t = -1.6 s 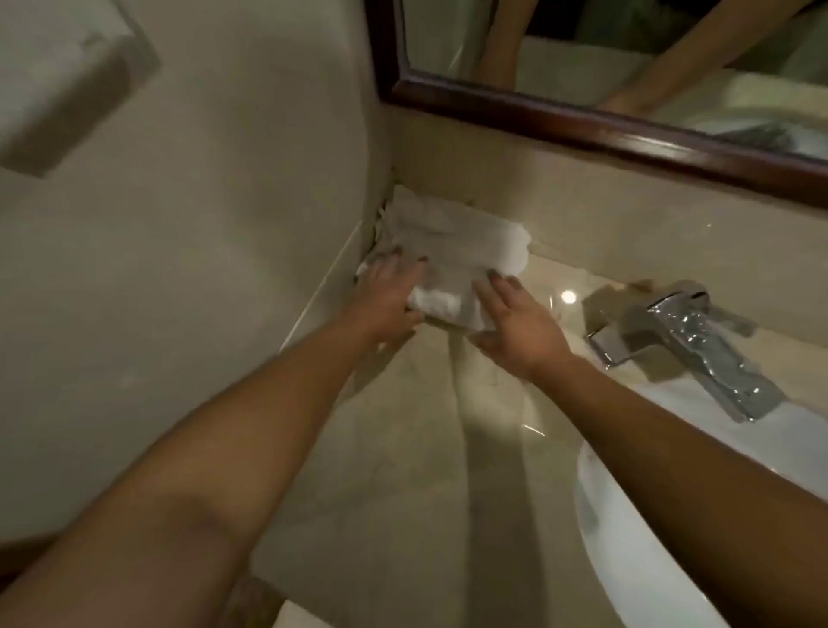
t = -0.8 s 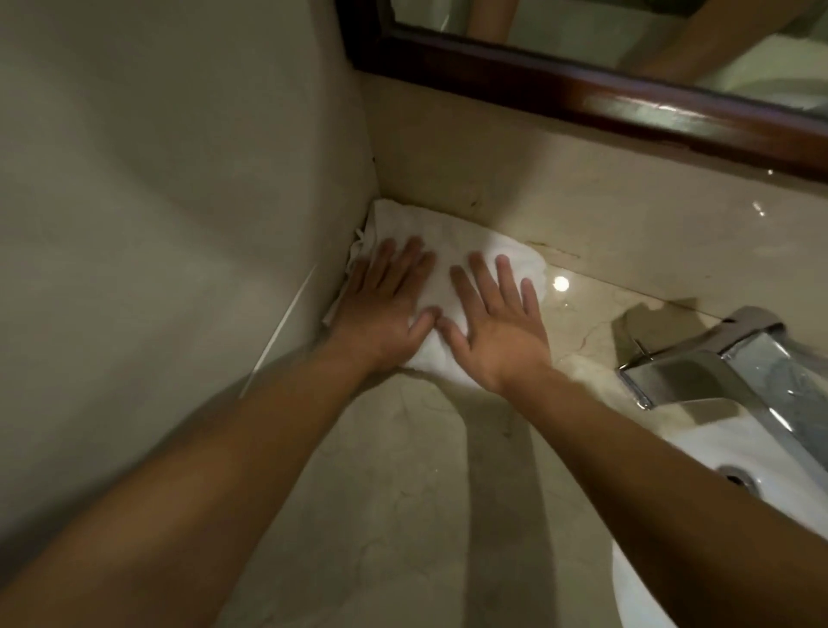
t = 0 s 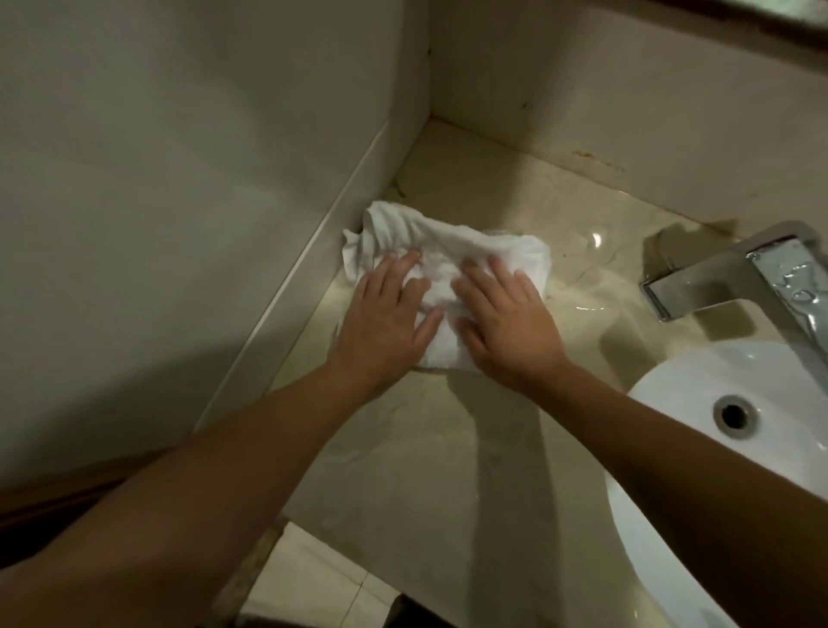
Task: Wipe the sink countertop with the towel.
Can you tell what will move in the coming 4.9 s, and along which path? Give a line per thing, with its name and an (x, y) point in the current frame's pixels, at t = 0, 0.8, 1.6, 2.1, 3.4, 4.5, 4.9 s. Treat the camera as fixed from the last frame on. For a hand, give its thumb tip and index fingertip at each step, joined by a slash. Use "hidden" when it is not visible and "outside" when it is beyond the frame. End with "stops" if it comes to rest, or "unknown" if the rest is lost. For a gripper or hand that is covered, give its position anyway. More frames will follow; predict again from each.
white towel: (441, 287) (445, 240) (397, 344) (395, 329) (528, 329) (476, 436) (380, 448)
left hand: (435, 312)/(420, 284) (431, 265)/(425, 218) (392, 374)/(378, 323) (383, 357)/(373, 314) (513, 360)/(520, 320) (444, 464)/(464, 418) (368, 484)/(365, 428)
right hand: (460, 319)/(460, 285) (450, 267)/(461, 221) (410, 378)/(409, 319) (402, 356)/(405, 302) (537, 365)/(556, 324) (466, 487)/(500, 440) (391, 498)/(402, 435)

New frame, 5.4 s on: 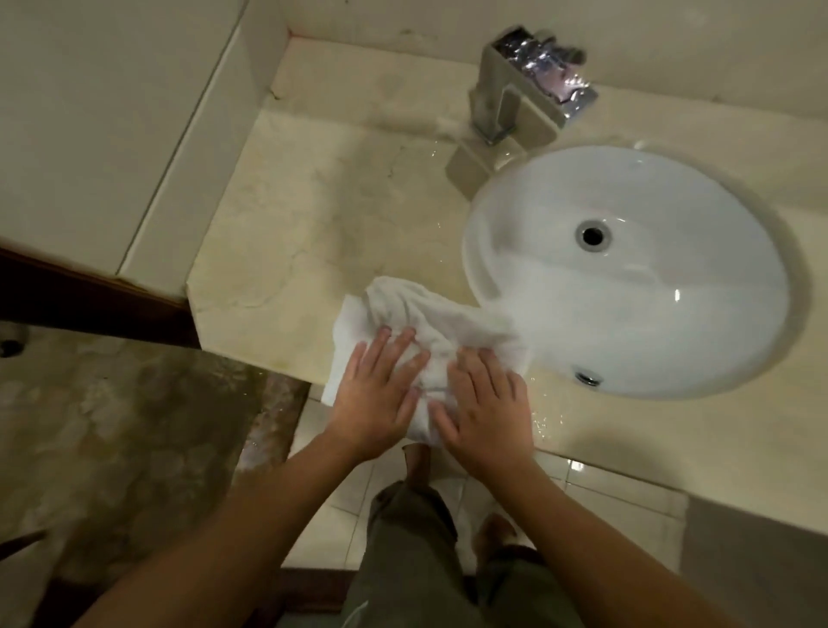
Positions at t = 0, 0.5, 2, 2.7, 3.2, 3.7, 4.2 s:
white towel: (433, 356) (394, 336) (548, 397) (556, 400) (687, 432) (782, 453) (777, 430)
left hand: (415, 389)/(420, 353) (381, 367)/(387, 328) (537, 434)/(541, 389) (535, 440)/(542, 390) (675, 470)/(665, 419) (762, 491)/(758, 440) (759, 474)/(755, 423)
right hand: (440, 400)/(459, 371) (390, 365)/(413, 325) (549, 438)/(573, 397) (550, 424)/(576, 389) (683, 455)/(715, 413) (780, 472)/(808, 436) (780, 462)/(786, 411)

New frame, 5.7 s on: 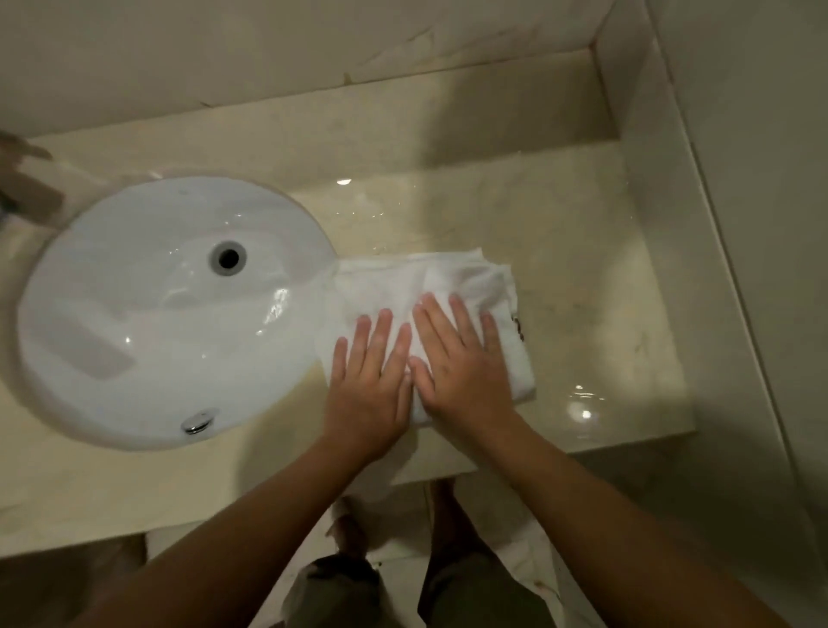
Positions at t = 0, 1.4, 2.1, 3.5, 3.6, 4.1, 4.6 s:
white towel: (420, 334) (451, 357) (480, 130) (474, 363) (483, 326) (522, 176) (533, 123)
left hand: (406, 371)/(401, 330) (422, 399)/(431, 357) (474, 152)/(466, 114) (453, 401)/(462, 353) (463, 360)/(469, 314) (495, 194)/(507, 152) (512, 130)/(526, 100)
right hand: (421, 358)/(425, 309) (440, 391)/(467, 343) (477, 151)/(487, 107) (466, 399)/(489, 348) (477, 356)/(495, 305) (508, 186)/(553, 147) (523, 126)/(563, 97)

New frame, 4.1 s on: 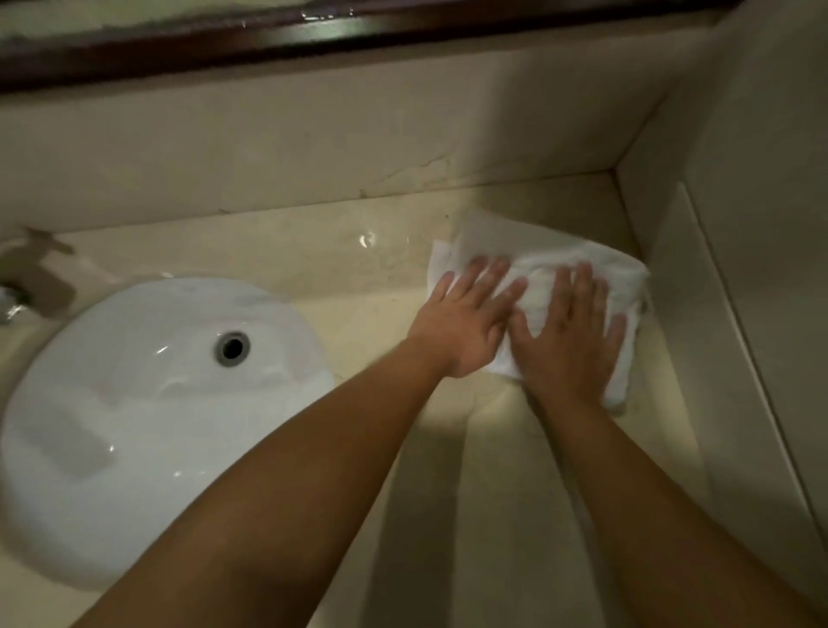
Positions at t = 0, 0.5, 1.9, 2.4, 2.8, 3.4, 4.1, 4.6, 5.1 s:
white towel: (534, 300) (548, 244) (171, 255) (125, 254) (249, 219) (336, 245) (525, 228) (578, 374) (583, 389)
left hand: (504, 318)/(519, 274) (524, 252)/(541, 221) (137, 278)/(150, 249) (138, 318)/(94, 256) (199, 236)/(207, 199) (319, 247)/(315, 212) (527, 225)/(509, 193) (570, 382)/(552, 339) (578, 393)/(559, 358)
right hand: (518, 311)/(568, 271) (537, 246)/(580, 218) (144, 272)/(174, 217) (145, 273)/(123, 234) (272, 226)/(262, 182) (331, 240)/(352, 223) (538, 219)/(545, 194) (596, 383)/(604, 354) (603, 383)/(610, 359)

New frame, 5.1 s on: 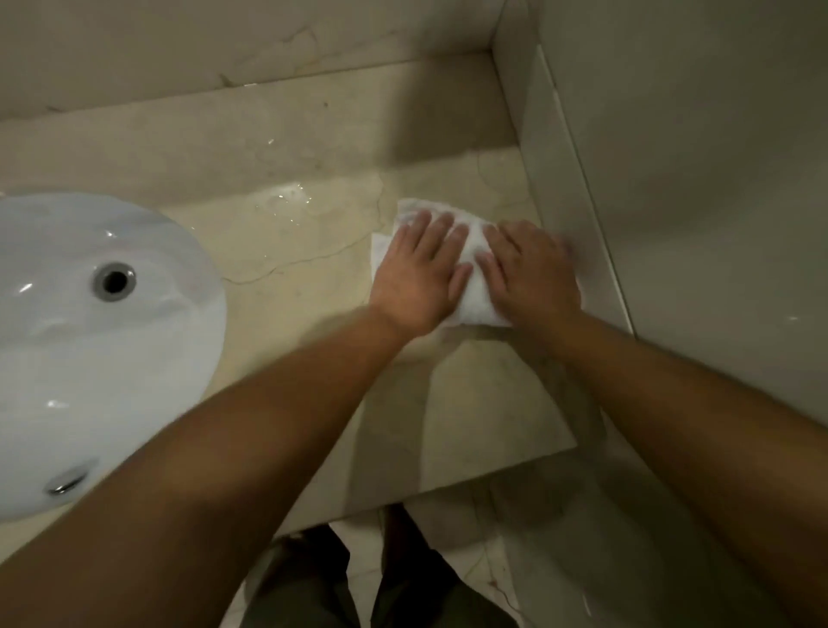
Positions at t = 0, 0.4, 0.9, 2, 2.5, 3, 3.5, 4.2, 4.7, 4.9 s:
white towel: (471, 265) (467, 240) (473, 411) (355, 270) (328, 341) (280, 156) (387, 111) (477, 289) (418, 413) (364, 423)
left hand: (464, 267)/(450, 242) (456, 242)/(442, 216) (458, 423)/(449, 386) (328, 269)/(324, 246) (294, 344)/(292, 312) (243, 143)/(244, 127) (370, 99)/(358, 81) (461, 283)/(451, 266) (388, 408)/(387, 377) (326, 426)/(327, 390)
right hand: (484, 255)/(494, 237) (480, 233)/(482, 213) (484, 415)/(493, 382) (359, 258)/(367, 242) (327, 334)/(328, 304) (275, 140)/(281, 133) (392, 85)/(405, 80) (493, 285)/(508, 276) (401, 428)/(436, 385) (341, 444)/(378, 401)

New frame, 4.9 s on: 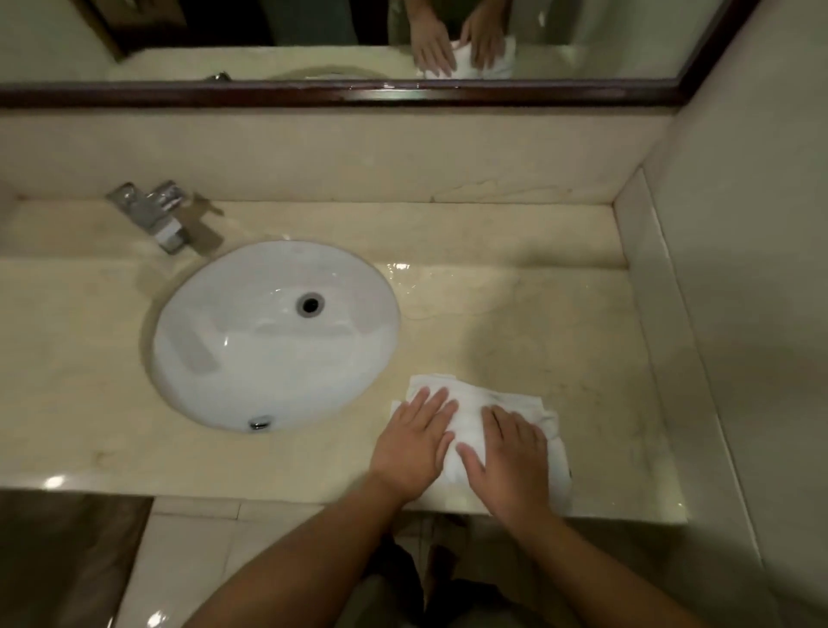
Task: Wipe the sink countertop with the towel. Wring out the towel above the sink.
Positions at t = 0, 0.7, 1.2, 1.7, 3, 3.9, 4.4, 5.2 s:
white towel: (476, 440) (315, 469) (252, 472) (173, 446) (81, 330) (59, 316) outside outside
left hand: (448, 433)/(450, 409) (278, 477)/(281, 449) (210, 481)/(213, 449) (130, 455)/(139, 428) (64, 340)/(51, 319) (8, 254)/(17, 241) outside unknown
right hand: (460, 446)/(487, 430) (295, 477)/(320, 452) (219, 470)/(264, 465) (133, 437)/(183, 435) (61, 331)/(87, 306) (98, 336)/(105, 315) outside outside

